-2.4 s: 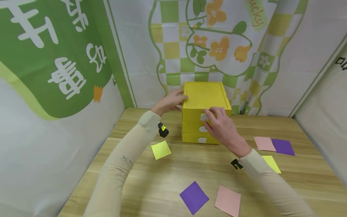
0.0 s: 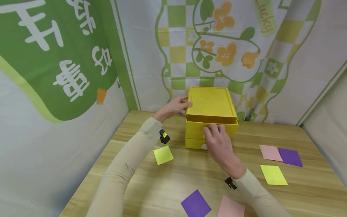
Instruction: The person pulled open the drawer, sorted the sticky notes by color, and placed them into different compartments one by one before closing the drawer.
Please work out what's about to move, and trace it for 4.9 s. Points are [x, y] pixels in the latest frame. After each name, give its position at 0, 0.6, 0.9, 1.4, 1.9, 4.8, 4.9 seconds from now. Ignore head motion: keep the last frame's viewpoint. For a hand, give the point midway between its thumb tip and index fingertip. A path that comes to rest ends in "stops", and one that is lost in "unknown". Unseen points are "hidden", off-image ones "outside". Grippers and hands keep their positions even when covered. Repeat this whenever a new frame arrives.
right hand: [200, 129] [203, 134] [201, 136] [200, 140] [209, 138] [256, 150] [255, 150]

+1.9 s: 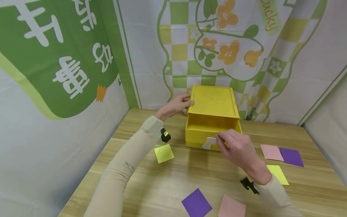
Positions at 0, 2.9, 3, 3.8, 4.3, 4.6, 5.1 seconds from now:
pink sticky note: [272, 153] hidden hidden hidden hidden [269, 135] [266, 121]
right hand: [212, 137] [257, 150] [257, 150] [261, 148] [264, 142] [260, 134] [255, 119]

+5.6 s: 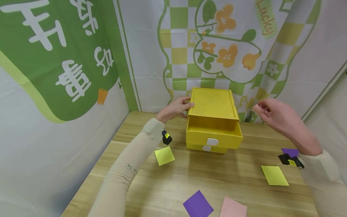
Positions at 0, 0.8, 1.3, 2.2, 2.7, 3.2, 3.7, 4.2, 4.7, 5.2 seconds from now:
pink sticky note: [256, 109] [225, 115] [215, 124] [218, 128] stops
right hand: [250, 112] [219, 117] [207, 125] [221, 130] [222, 141] [218, 166] [217, 184] [220, 200] [221, 201] [223, 200]

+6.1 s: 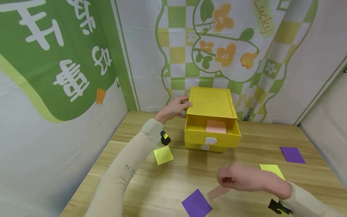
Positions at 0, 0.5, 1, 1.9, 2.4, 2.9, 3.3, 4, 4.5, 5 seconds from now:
pink sticky note: [218, 193] [219, 165] [211, 136] [200, 123] [198, 127] stops
left hand: [188, 100] [188, 102] [188, 103] [187, 106] stops
right hand: [216, 184] [219, 159] [214, 132] [200, 122] [197, 128] [199, 125] [203, 135] [198, 142] [202, 140] [203, 138]

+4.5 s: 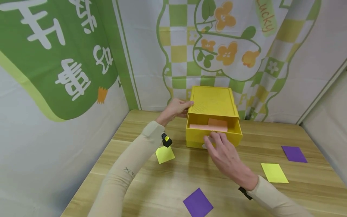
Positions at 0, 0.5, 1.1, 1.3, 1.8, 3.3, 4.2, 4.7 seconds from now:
yellow top drawer with white handle: [213, 133] [213, 132] [213, 126] [213, 124] stops
right hand: [203, 139] [205, 137] [205, 131] [205, 129] [204, 125] [201, 131] [199, 137] [201, 136]

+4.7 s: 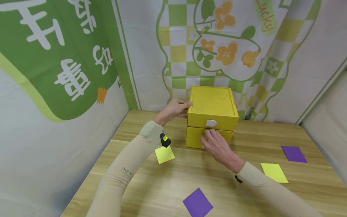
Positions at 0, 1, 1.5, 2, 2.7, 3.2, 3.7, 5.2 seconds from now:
yellow middle drawer with white handle: [205, 134] [210, 145] [210, 148] stops
right hand: [201, 136] [201, 155] [201, 165] [204, 161] [242, 133] [257, 132] [268, 133] unknown

